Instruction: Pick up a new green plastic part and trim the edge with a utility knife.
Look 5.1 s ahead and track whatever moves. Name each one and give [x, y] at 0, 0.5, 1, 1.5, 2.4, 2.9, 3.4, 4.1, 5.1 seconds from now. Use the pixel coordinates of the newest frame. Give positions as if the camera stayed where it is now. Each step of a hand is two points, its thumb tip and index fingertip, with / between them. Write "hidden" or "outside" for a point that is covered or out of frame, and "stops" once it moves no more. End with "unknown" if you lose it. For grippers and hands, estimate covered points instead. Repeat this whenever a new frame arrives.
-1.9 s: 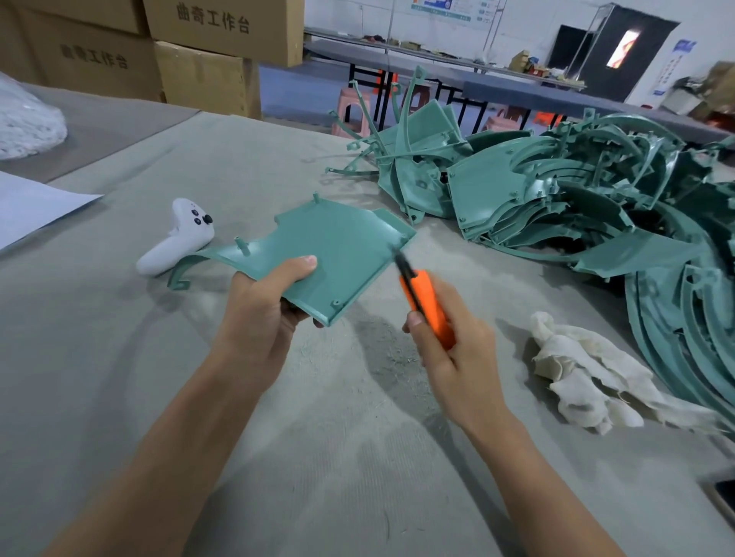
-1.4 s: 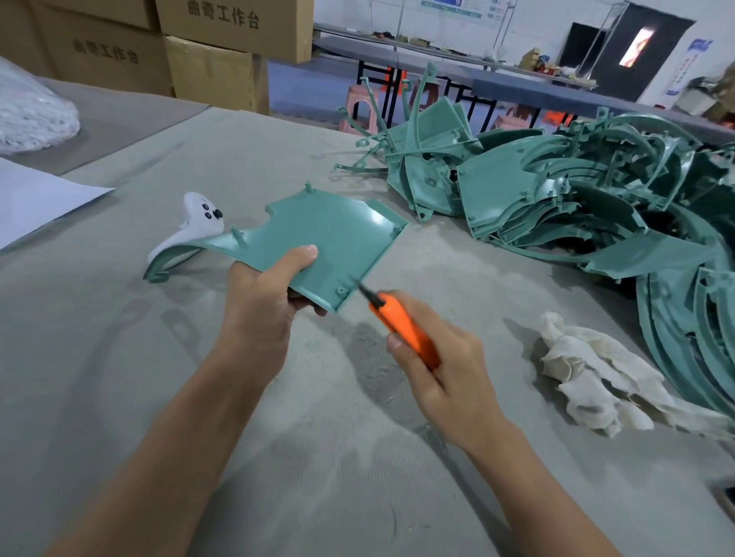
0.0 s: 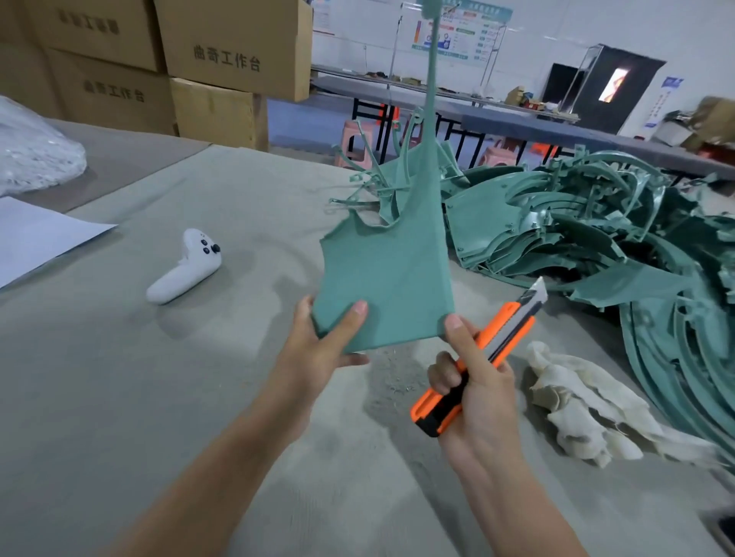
green curved plastic part: [393, 264] [401, 314] [367, 289] [366, 282] [362, 278] [357, 274] [363, 273] [365, 272] [359, 273]
orange utility knife: [482, 356] [470, 344] [469, 334] [456, 306] [400, 339] [393, 341] [394, 338] [396, 335] [378, 351]
left hand: [372, 302]/[348, 294] [359, 336]/[359, 341] [347, 312]/[337, 310] [336, 307]/[322, 309] [329, 302]/[313, 311] [328, 298]/[319, 305] [330, 302]/[324, 311] stops
right hand: [444, 321]/[452, 329] [430, 313]/[443, 342] [464, 299]/[435, 317] [441, 309]/[442, 326] [392, 342]/[391, 324] [383, 343]/[383, 330] [384, 340]/[382, 324] [387, 336]/[388, 320] [368, 353]/[365, 332]

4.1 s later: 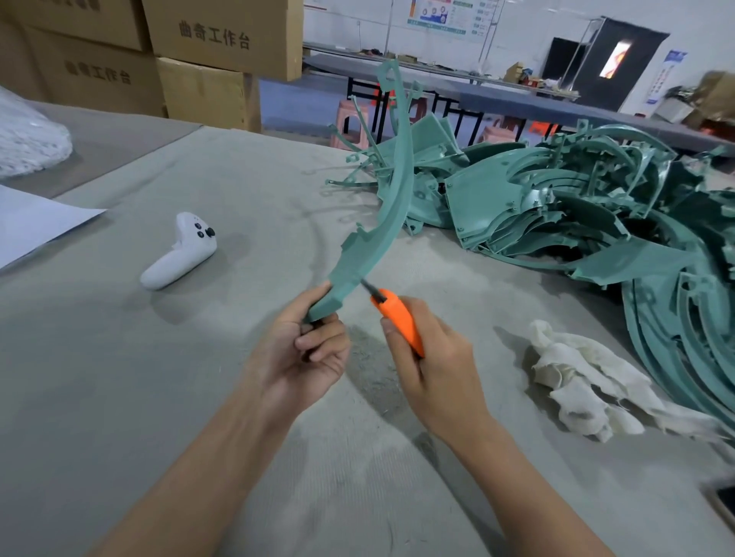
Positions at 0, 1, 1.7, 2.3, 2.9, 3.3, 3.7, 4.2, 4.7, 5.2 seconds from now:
green curved plastic part: [365, 253] [359, 254] [370, 260] [371, 258] [375, 259] [386, 260] [371, 257] [365, 254] [368, 258] [387, 284]
orange utility knife: [397, 317] [380, 333] [411, 317] [424, 307] [419, 311] [454, 287] [424, 305] [410, 315] [423, 309] [508, 274]
left hand: [332, 287]/[332, 297] [328, 285]/[328, 298] [338, 290]/[329, 303] [339, 291]/[330, 305] [342, 291]/[335, 304] [346, 294]/[330, 309] [337, 290]/[329, 303] [333, 288]/[328, 301] [331, 288]/[319, 301] [332, 299]/[309, 305]
right hand: [389, 318]/[389, 301] [370, 335]/[366, 314] [402, 315]/[399, 306] [412, 309]/[409, 307] [406, 311]/[402, 312] [443, 287]/[443, 268] [413, 307]/[409, 286] [400, 315]/[393, 297] [413, 309]/[407, 287] [494, 271]/[488, 269]

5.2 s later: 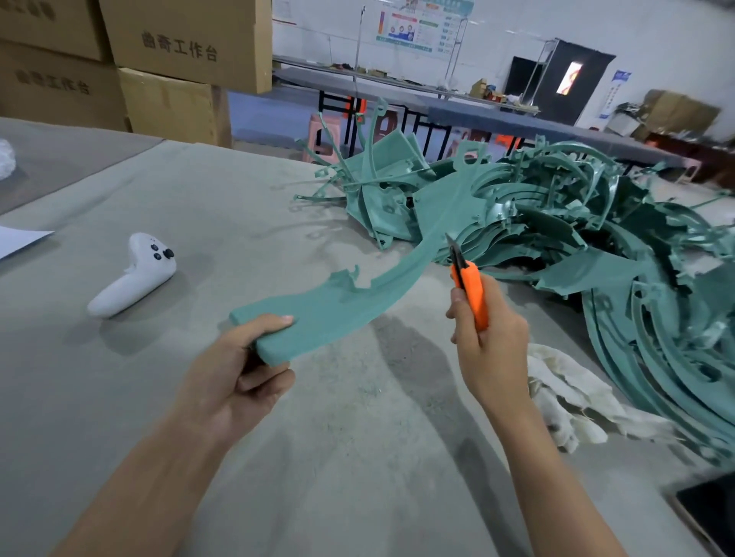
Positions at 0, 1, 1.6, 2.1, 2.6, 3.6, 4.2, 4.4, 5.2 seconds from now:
green curved plastic part: [350, 306] [333, 301] [342, 302] [333, 297] [354, 327] [355, 326] [348, 318] [342, 313] [341, 309]
orange utility knife: [471, 291] [405, 326] [444, 298] [409, 325] [493, 283] [504, 283] [476, 291] [444, 315] [441, 302]
right hand: [457, 288]/[452, 286] [399, 330]/[398, 300] [435, 303]/[436, 273] [400, 327]/[397, 297] [483, 282]/[488, 262] [488, 282]/[492, 259] [464, 288]/[467, 266] [435, 312]/[432, 289] [428, 304]/[426, 285]

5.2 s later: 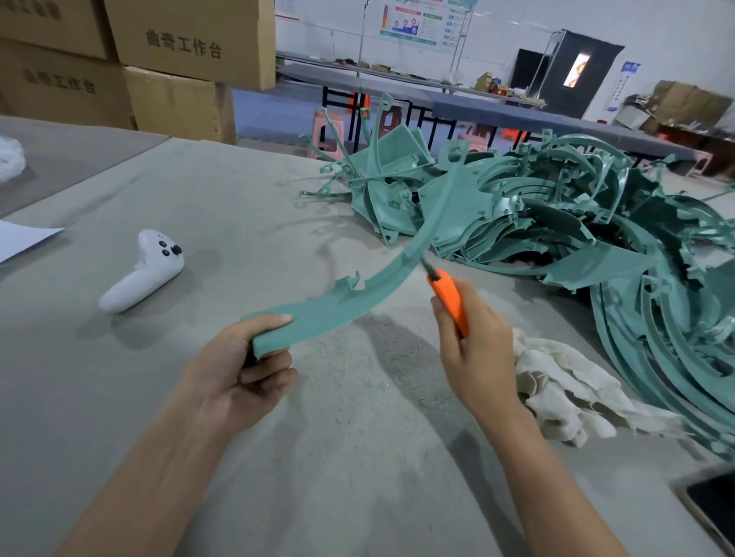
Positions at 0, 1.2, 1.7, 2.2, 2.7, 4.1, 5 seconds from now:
green curved plastic part: [348, 304] [348, 291] [348, 289] [344, 287] [332, 281] [362, 285] [384, 290]
orange utility knife: [448, 297] [398, 326] [408, 313] [410, 311] [369, 331] [437, 286] [440, 292]
left hand: [295, 323]/[270, 328] [297, 318]/[273, 332] [296, 317]/[271, 333] [296, 316]/[274, 333] [296, 313]/[285, 328] [326, 328]/[316, 333] [336, 332]/[324, 344]
right hand: [435, 298]/[433, 280] [388, 327]/[385, 303] [400, 315]/[398, 295] [398, 312]/[397, 295] [358, 334]/[357, 309] [424, 286]/[422, 297] [423, 288]/[424, 278]

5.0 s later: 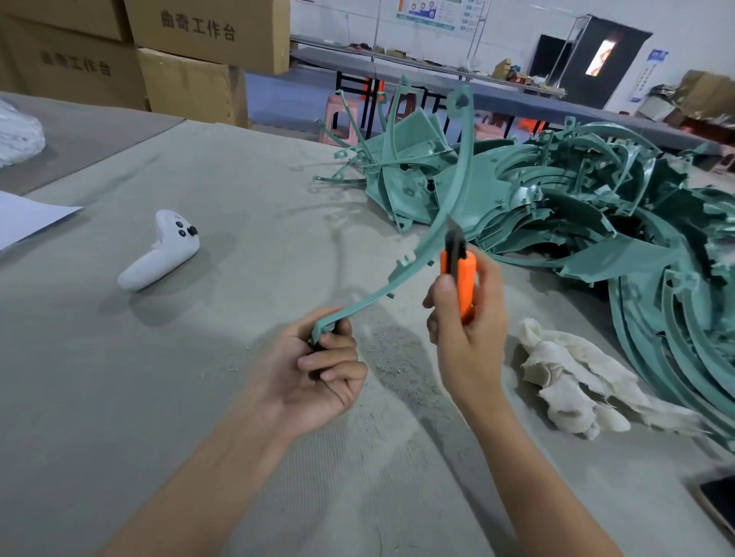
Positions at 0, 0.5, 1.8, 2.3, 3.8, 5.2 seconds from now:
green curved plastic part: [402, 273] [455, 281] [381, 281] [379, 281] [370, 277] [364, 275]
orange utility knife: [458, 277] [525, 299] [477, 271] [461, 279] [439, 286] [416, 296]
left hand: [353, 314]/[340, 326] [388, 312]/[339, 287] [358, 311]/[345, 315] [358, 309]/[329, 325] [346, 305]/[329, 326] [350, 305]/[329, 333]
right hand: [441, 273]/[443, 263] [492, 267]/[497, 293] [460, 269]/[461, 294] [444, 279]/[448, 300] [424, 283]/[438, 311] [397, 295]/[407, 324]

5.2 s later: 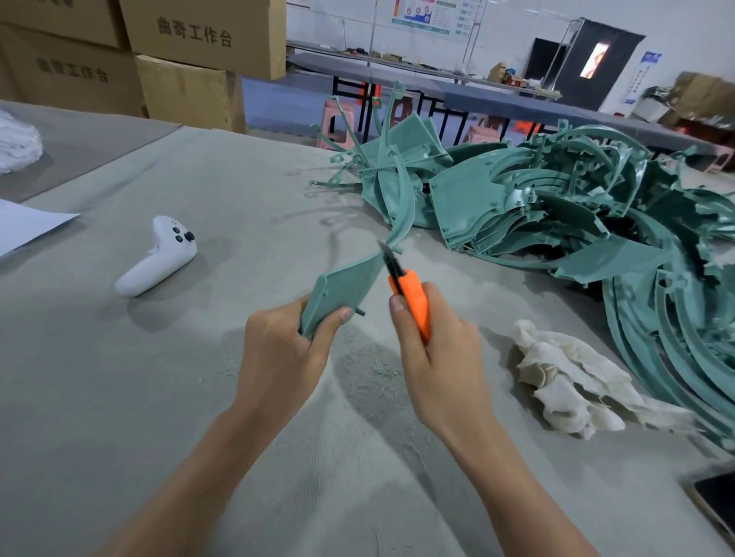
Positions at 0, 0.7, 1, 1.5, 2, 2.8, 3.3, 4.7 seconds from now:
green curved plastic part: [358, 278] [347, 281] [361, 281] [347, 277] [347, 265] [357, 280] [349, 273] [388, 304]
orange utility knife: [410, 299] [388, 308] [451, 273] [398, 300] [376, 318] [439, 284] [362, 330] [512, 273]
left hand: [346, 308]/[324, 336] [343, 303]/[317, 329] [346, 303]/[326, 325] [342, 303]/[311, 322] [334, 297]/[313, 323] [343, 303]/[319, 323] [326, 302]/[314, 329] [356, 327]/[352, 327]
right hand: [391, 298]/[402, 326] [370, 309]/[382, 333] [433, 268]/[435, 299] [380, 303]/[391, 327] [359, 319]/[373, 340] [423, 282]/[428, 311] [340, 332]/[349, 343] [492, 268]/[495, 296]

